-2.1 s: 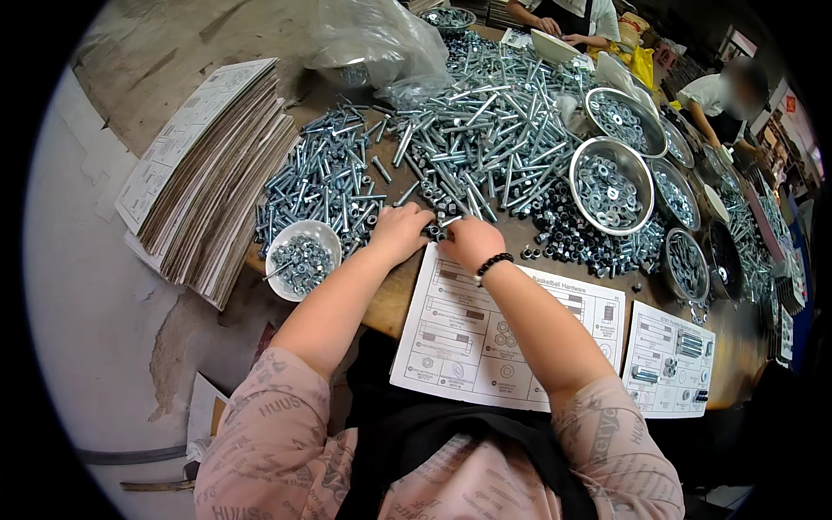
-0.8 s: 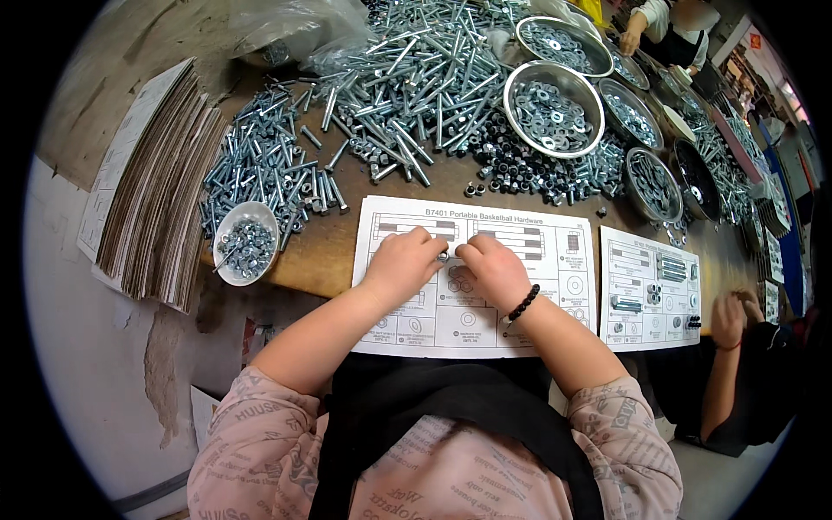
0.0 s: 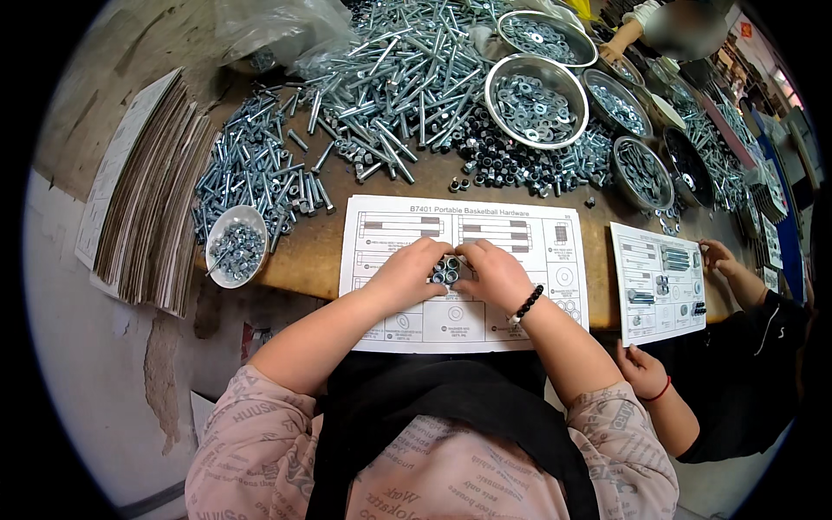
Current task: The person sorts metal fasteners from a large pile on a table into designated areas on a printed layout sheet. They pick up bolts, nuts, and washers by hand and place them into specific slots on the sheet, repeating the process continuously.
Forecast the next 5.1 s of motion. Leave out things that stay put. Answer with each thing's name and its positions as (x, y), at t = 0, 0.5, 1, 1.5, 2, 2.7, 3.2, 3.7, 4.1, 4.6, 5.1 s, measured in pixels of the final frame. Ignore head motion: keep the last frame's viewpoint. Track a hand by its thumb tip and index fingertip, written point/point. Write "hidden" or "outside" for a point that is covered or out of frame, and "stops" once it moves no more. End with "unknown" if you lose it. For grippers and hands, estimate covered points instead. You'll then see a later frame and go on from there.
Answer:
black lock nuts: hidden hidden hidden hidden (464, 183) (556, 307) (559, 314) stops
black lock nuts: hidden hidden hidden hidden hidden hidden hidden hidden hidden (502, 185) (564, 287)
left hand: (441, 290)/(450, 254) (447, 257)/(444, 224) (454, 197)/(455, 185) (450, 196)/(452, 182) (449, 195)/(452, 182) (533, 306)/(540, 296) (535, 309)/(552, 306) (475, 194)/(482, 180) (482, 184)/(486, 174) (475, 191)/(478, 181) (539, 281)/(546, 271)
right hand: (456, 284)/(460, 257) (481, 240)/(482, 224) (474, 187)/(473, 183) (471, 196)/(471, 187) (472, 190)/(474, 179) (568, 321)/(567, 309) (569, 322)/(568, 306) (539, 216)/(535, 204) (509, 184)/(505, 183) (519, 193)/(520, 188) (577, 304)/(574, 291)

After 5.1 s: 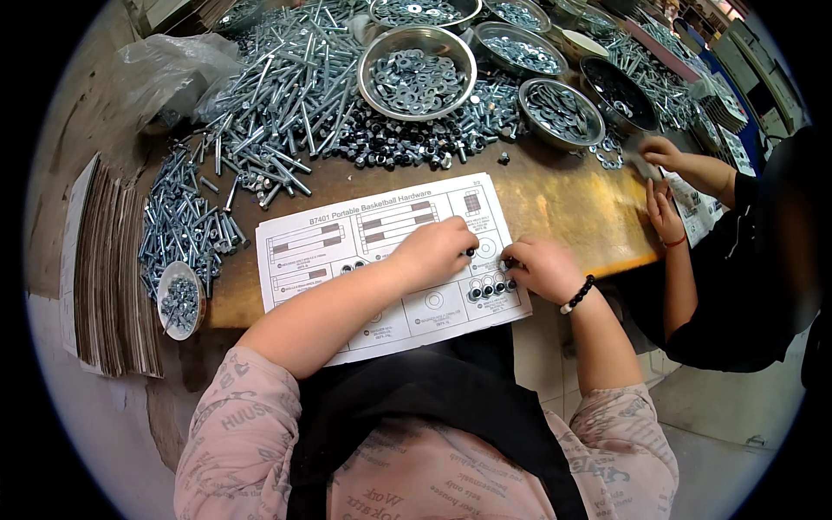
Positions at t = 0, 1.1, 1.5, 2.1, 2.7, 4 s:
black lock nuts: (489, 257) (489, 278) stops
left hand: (463, 257)/(469, 245) (463, 275)/(479, 265) (337, 222)/(342, 208) (323, 226)/(326, 218) (356, 219)/(345, 171) (429, 310)/(445, 291)
right hand: (513, 271)/(506, 258) (518, 280)/(506, 264) (489, 176)/(484, 166) (422, 116)/(430, 104) (389, 165)/(386, 159) (490, 209)/(483, 202)

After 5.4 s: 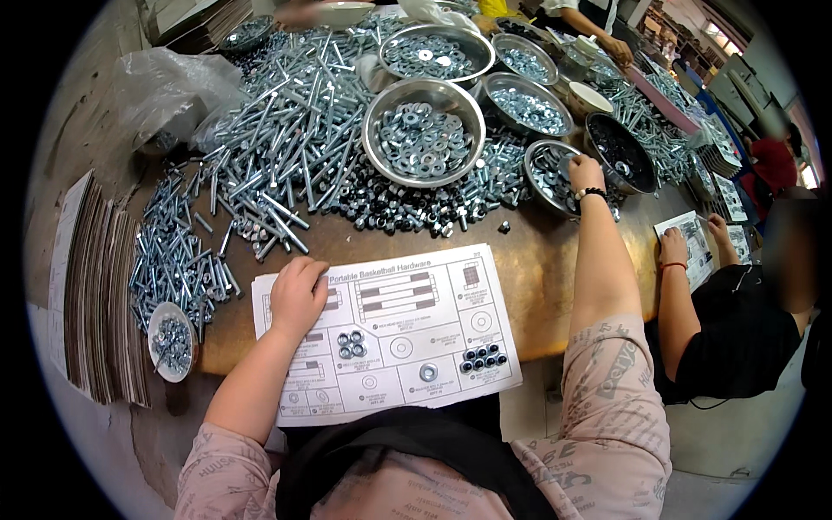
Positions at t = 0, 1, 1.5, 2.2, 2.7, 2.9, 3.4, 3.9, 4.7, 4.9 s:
pair of short bolts: hidden hidden hidden (466, 235) (471, 277) stops
left hand: (323, 280)/(324, 268) (324, 276)/(325, 266) (360, 269)/(361, 257) (457, 239)/(454, 231) (470, 293)/(470, 260) (467, 288)/(468, 255) (417, 274)/(411, 245) (279, 237)/(284, 227) (272, 208)/(279, 194) (273, 208)/(278, 199)
right hand: (571, 161)/(572, 159) (479, 323)/(477, 304) (473, 222)/(473, 212) (474, 221)/(474, 215) (481, 261)/(479, 254) (473, 260)/(473, 253) (482, 251)/(482, 239) (331, 248)/(337, 238) (289, 239)/(305, 226) (299, 244)/(311, 234)

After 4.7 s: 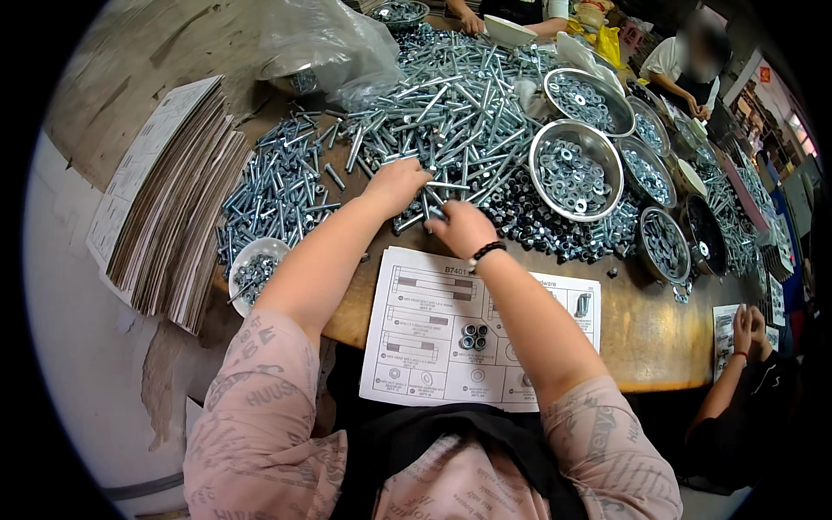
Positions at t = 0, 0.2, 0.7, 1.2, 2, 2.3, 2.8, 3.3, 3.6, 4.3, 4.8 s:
bunch of long bolts: hidden hidden (461, 202) (505, 261) (510, 294) (516, 298) (537, 302) (523, 304) stops
left hand: (415, 187)/(426, 177) (415, 187)/(423, 181) (420, 220)/(416, 206) (459, 262)/(472, 252) (483, 314)/(499, 270) (492, 318)/(506, 267) (515, 322)/(518, 283) (485, 268)/(481, 246) (431, 271)/(430, 256) (283, 220)/(274, 210) (285, 190)/(280, 182)
right hand: (429, 222)/(444, 216) (433, 230)/(445, 225) (515, 199)/(521, 202) (574, 263)/(573, 261) (513, 317)/(506, 294) (498, 330)/(505, 299) (589, 282)/(566, 265) (525, 308)/(537, 274) (517, 316)/(523, 282) (531, 330)/(535, 298) (520, 331)/(522, 302)

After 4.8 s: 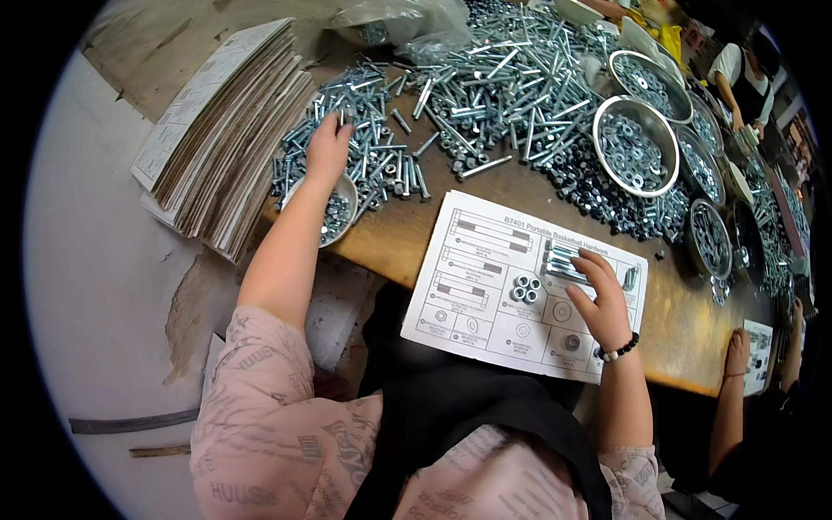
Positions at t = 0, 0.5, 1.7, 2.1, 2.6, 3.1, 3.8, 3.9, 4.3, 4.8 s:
pair of medium bolts: (341, 121) (478, 289) (464, 290) stops
left hand: (350, 128)/(345, 121) (463, 293)/(470, 276) (324, 223)/(325, 214) (320, 228)/(324, 221) (436, 318)/(449, 310) (437, 310)/(444, 288) (439, 291)/(452, 271) (439, 273)/(449, 251) (448, 209)/(454, 187) (442, 200)/(454, 184)
right hand: (569, 291)/(574, 262) (488, 310)/(499, 295) (526, 302)/(528, 286) (531, 305)/(533, 288) (544, 304)/(547, 287) (533, 312)/(534, 299) (590, 314)/(594, 299) (620, 332)/(623, 320) (623, 380)/(631, 366) (619, 378)/(626, 362)

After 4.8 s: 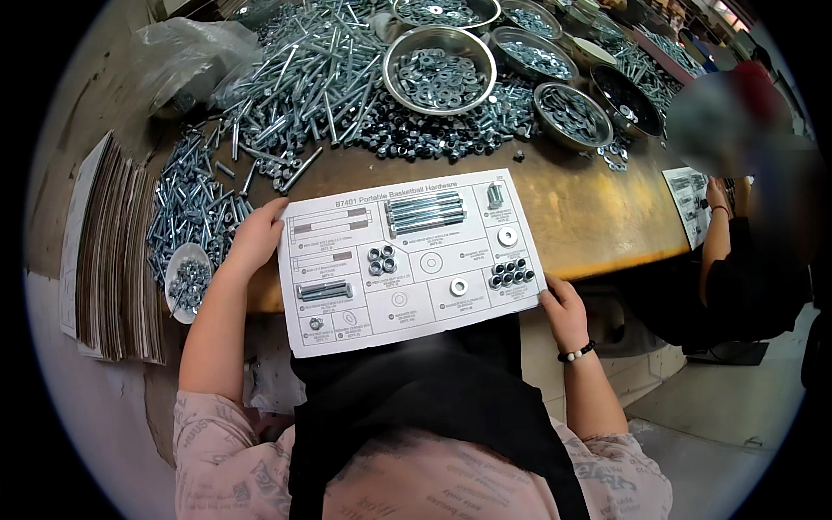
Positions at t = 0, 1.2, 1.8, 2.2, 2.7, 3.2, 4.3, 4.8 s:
printed layout sheet: (410, 261) (580, 250) (607, 238) (618, 226) stops
pair of short bolts: hidden hidden hidden hidden hidden (511, 135) (490, 197) (493, 196)
left hand: (280, 220)/(286, 200) (464, 220)/(478, 199) (471, 236)/(484, 214) (427, 232)/(434, 202) (397, 226)/(397, 198) (399, 225)/(399, 198) (462, 215)/(468, 191) (487, 210)/(481, 208)
right hand: (542, 293)/(542, 275) (623, 282)/(615, 265) (647, 269)/(639, 259) (673, 271)/(672, 266) (503, 152)/(509, 130) (504, 154)/(510, 139) (495, 199)/(500, 191) (497, 192)/(493, 187)

